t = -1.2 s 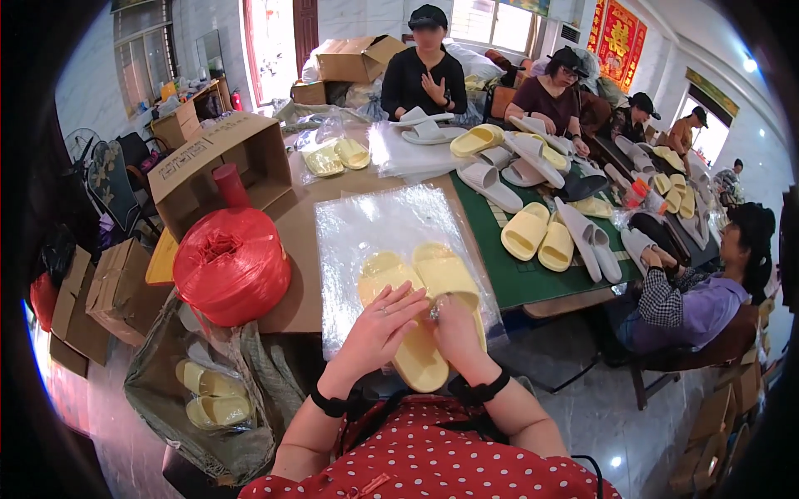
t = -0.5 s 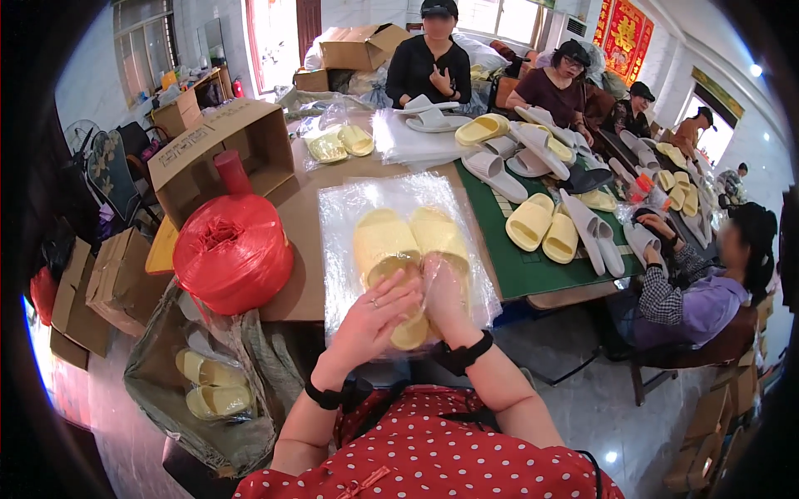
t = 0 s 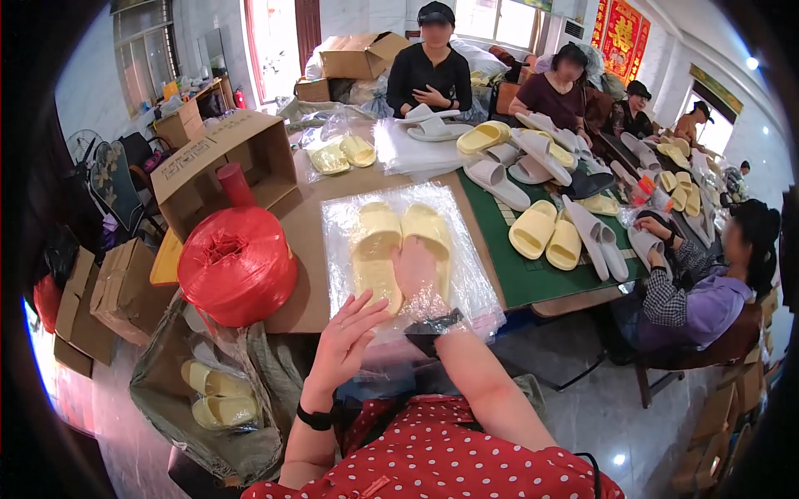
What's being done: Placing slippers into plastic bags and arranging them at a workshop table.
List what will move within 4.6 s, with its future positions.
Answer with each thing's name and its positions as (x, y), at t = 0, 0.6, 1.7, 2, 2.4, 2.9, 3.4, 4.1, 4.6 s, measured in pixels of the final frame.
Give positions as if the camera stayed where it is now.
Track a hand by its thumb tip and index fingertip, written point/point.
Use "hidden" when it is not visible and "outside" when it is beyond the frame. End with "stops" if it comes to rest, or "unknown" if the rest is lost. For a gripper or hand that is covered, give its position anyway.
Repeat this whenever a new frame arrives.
left hand: (370, 333)/(387, 313) (350, 337)/(331, 303) (333, 302)/(340, 315) (340, 301)/(341, 317) (338, 302)/(340, 318) (380, 309)/(381, 289) (377, 308)/(378, 288) unknown
right hand: (394, 249)/(408, 249) (435, 364)/(431, 357) (485, 289)/(486, 296) (475, 286)/(481, 291) (388, 327)/(385, 295) (396, 321)/(391, 296) (432, 292)/(449, 265) (434, 294)/(446, 267) unknown

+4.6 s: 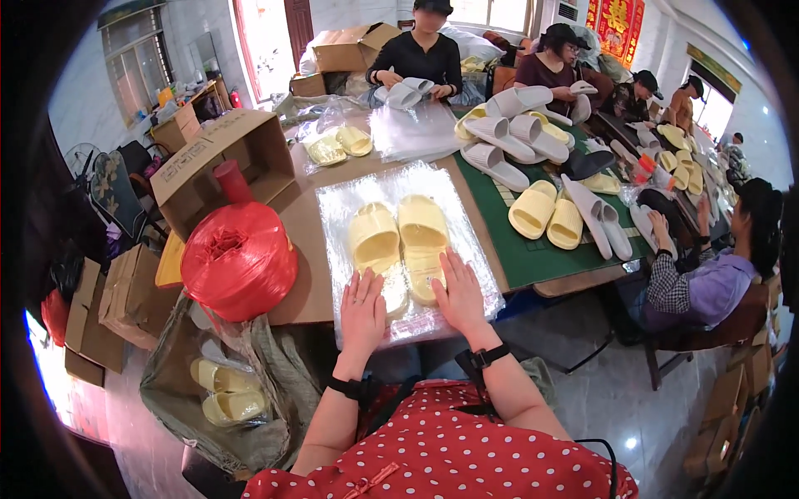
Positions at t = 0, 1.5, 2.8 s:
pair of yellow slippers: (401, 252) (401, 252) (396, 235)
left hand: (379, 299)/(380, 278) (382, 299)/(354, 276) (371, 298)/(360, 271)

